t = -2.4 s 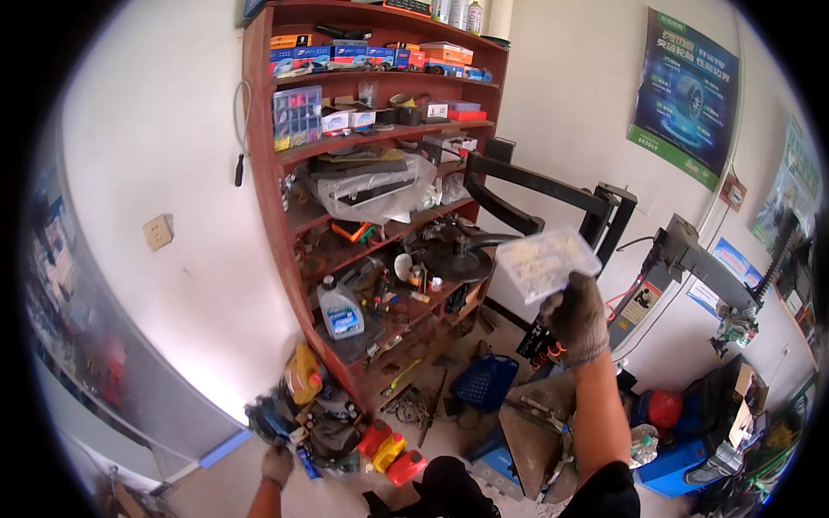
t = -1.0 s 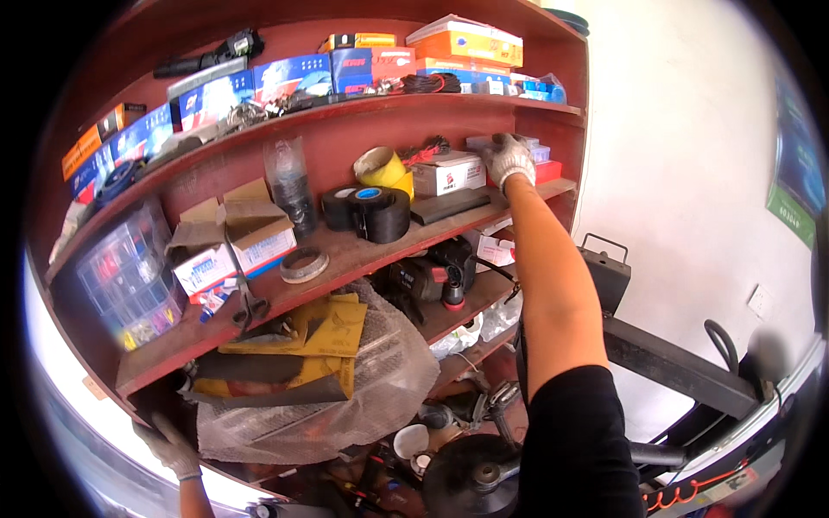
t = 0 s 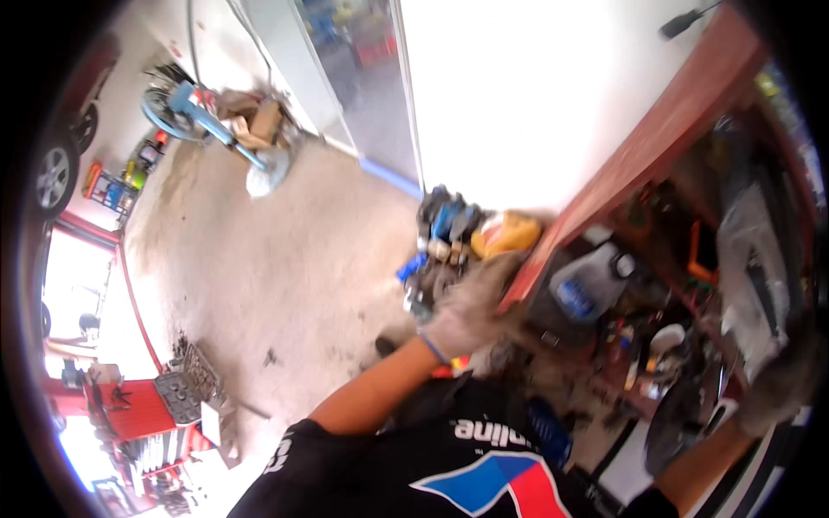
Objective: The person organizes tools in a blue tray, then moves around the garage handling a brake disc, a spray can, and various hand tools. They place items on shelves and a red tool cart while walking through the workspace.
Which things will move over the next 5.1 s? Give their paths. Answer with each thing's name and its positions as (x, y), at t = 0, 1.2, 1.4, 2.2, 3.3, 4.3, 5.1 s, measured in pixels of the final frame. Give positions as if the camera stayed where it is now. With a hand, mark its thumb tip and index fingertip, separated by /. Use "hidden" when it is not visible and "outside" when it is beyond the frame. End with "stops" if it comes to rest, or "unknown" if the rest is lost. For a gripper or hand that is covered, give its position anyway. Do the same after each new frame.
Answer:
flat steel tire lever: hidden (242, 417) (242, 417) (242, 417) (240, 431) (356, 497) hidden
small dark air blow gun: hidden (261, 365) (261, 365) (261, 365) (225, 402) hidden (337, 455)
left hand: (508, 298)/(503, 253) (296, 419)/(304, 420) (280, 407)/(292, 412) (272, 428)/(280, 428) (241, 423)/(247, 420) (261, 270)/(271, 259) (316, 375)/(327, 364)

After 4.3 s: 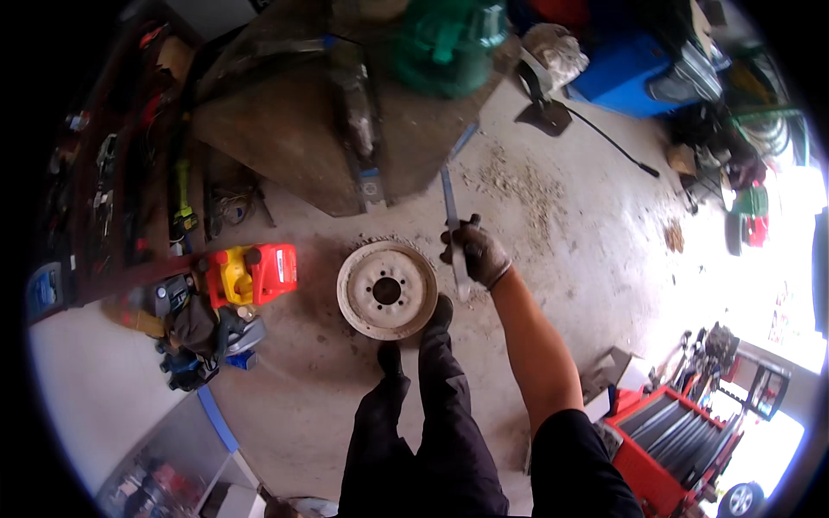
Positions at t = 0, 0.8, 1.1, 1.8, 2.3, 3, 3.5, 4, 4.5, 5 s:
flat steel tire lever: (453, 233) hidden hidden hidden hidden hidden (465, 181) stops
small dark air blow gun: hidden (433, 296) (216, 315) hidden hidden hidden hidden hidden hidden hidden
left hand: (292, 505)/(283, 497) (305, 414)/(296, 403) (217, 324)/(221, 314) (62, 183)/(57, 184) (67, 189)/(70, 213) (168, 309)/(165, 287) (185, 342)/(183, 326) (278, 355)/(273, 333) (348, 177)/(342, 168) (410, 7)/outside
right hand: (456, 231)/(448, 230) (426, 271)/(429, 277) (225, 296)/(229, 294) (305, 269)/(314, 273) (286, 294)/(295, 295) (391, 419)/(393, 418) (412, 412)/(411, 411) (524, 426)/(522, 423) (495, 452)/(491, 449) (612, 390)/(602, 384)

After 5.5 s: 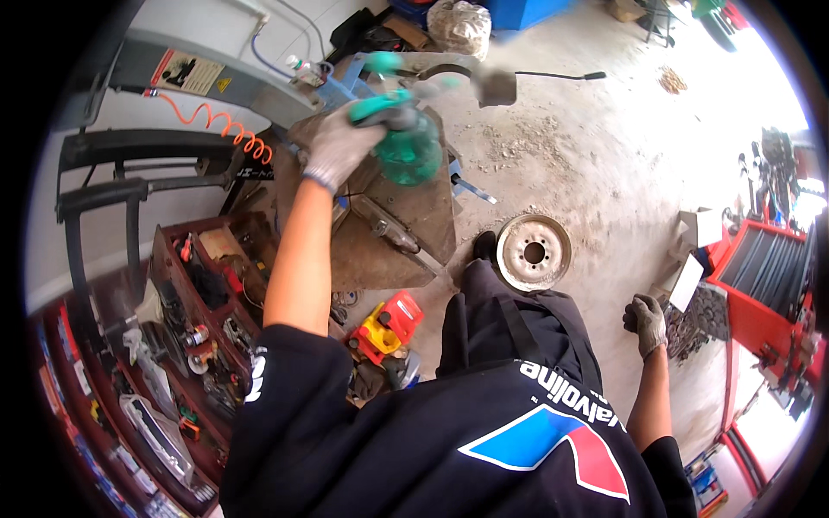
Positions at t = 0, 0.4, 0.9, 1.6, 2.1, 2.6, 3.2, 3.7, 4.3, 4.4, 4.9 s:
green pump spray bottle: (405, 139) (390, 171) (290, 121) (324, 140) stops
white steel wheel rim: (534, 251) (534, 251) (534, 251) (534, 251) (502, 264) (512, 280) (542, 262) (565, 263) (577, 244) (575, 241) (536, 228)
left hand: (376, 128)/(373, 117) (323, 157)/(346, 164) (261, 120)/(264, 128) (339, 202)/(330, 201) (387, 398)/(377, 398) (392, 387)/(391, 388) (451, 321)/(447, 319) (425, 330)/(425, 328) (457, 295)/(455, 295) (459, 297)/(457, 296) (551, 246)/(543, 233)
right hand: (637, 301)/(634, 299) (619, 342)/(617, 341) (625, 342)/(624, 340) (606, 351)/(602, 349) (529, 266)/(532, 265) (538, 253)/(541, 263) (579, 243)/(581, 247) (601, 242)/(597, 246) (604, 220)/(608, 226) (605, 215)/(610, 222) (586, 210)/(586, 216)

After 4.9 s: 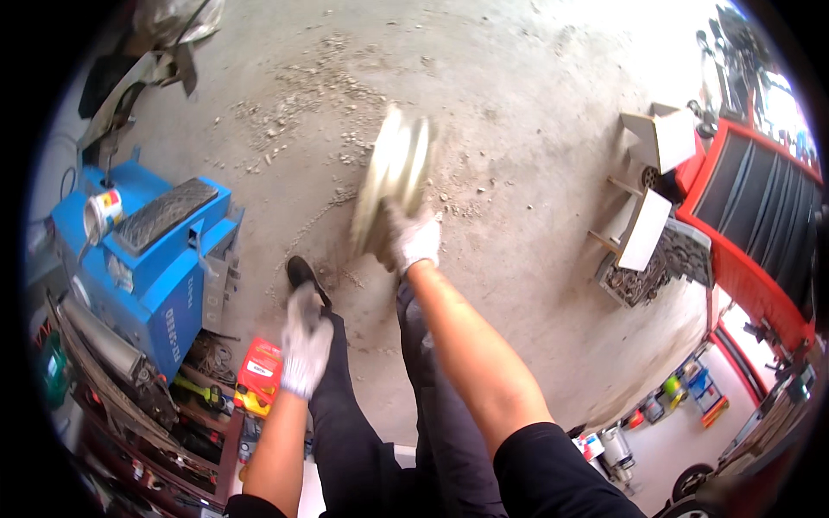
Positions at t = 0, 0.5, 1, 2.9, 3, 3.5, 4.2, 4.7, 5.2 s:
white steel wheel rim: (394, 184) (395, 181) (371, 159) (446, 494) outside (125, 510) hidden hidden hidden
left hand: (322, 317)/(307, 289) (317, 226)/(325, 206) (360, 213)/(355, 195) (109, 435)/(110, 432) (130, 439)/(133, 430) (158, 480)/(156, 461) unknown
right hand: (389, 198)/(407, 196) (350, 215)/(366, 207) (381, 206)/(398, 200) outside unknown

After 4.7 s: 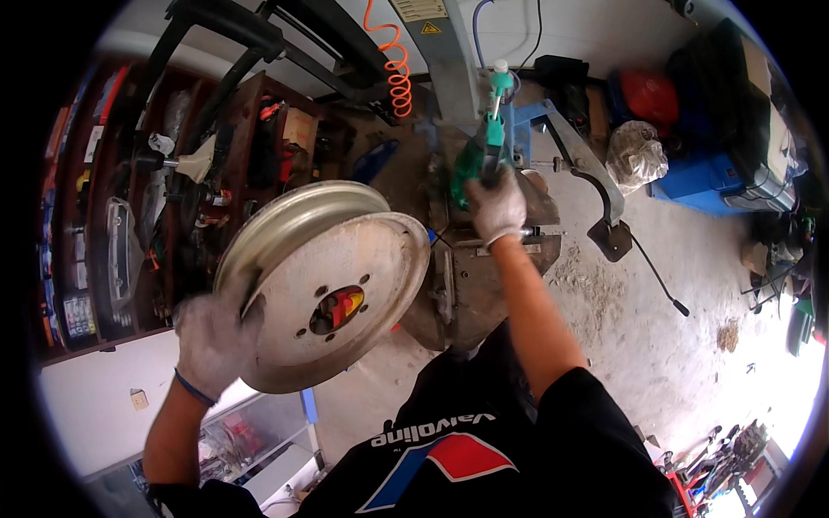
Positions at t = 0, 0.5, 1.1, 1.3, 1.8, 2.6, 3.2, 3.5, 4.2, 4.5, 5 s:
green pump spray bottle: (481, 166) (634, 225) (594, 294) (574, 273) (563, 191) (513, 174) (513, 174) hidden hidden hidden hidden
white steel wheel rim: (324, 287) (432, 243) (417, 238) (421, 237) (426, 241) (426, 241) hidden hidden hidden hidden hidden
left hand: (257, 302)/(248, 275) (314, 205)/(312, 197) (357, 235)/(357, 234) (365, 232)/(366, 234) (323, 360)/(323, 349) (386, 373)/(386, 366) (630, 328)/(631, 321) (633, 307)/(625, 302) (769, 358)/(765, 356) (767, 350)/(764, 347) (789, 380)/(786, 377)
right hand: (470, 179)/(486, 169) (633, 244)/(637, 238) (586, 332)/(594, 326) (565, 321)/(577, 312) (541, 222)/(547, 213) (539, 428)/(537, 426) (618, 448)/(617, 444) (599, 478)/(599, 479) (682, 450)/(681, 448) (716, 474)/(716, 472) (717, 461)/(718, 463)

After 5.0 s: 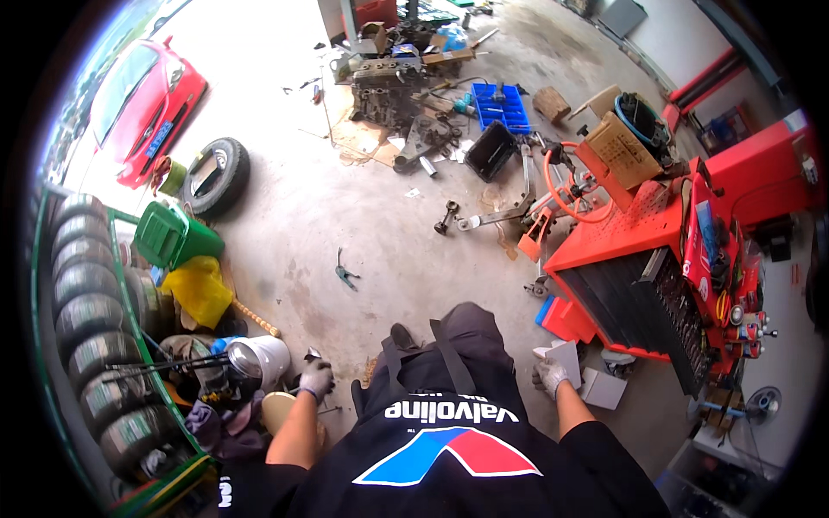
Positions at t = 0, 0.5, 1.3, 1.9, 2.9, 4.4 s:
small gray can: (426, 164) (426, 164) (426, 164) (426, 164) (503, 151) hidden
left hand: (324, 376)/(326, 372) (321, 271)/(321, 271) (321, 115)/(323, 120) (364, 153)/(360, 156) (409, 105)/(406, 108) (504, 148)/(505, 149)
right hand: (527, 369)/(530, 372) (514, 258)/(516, 261) (458, 196)/(456, 200) (432, 174)/(438, 173) (498, 157)/(492, 166) (594, 230)/(596, 235)

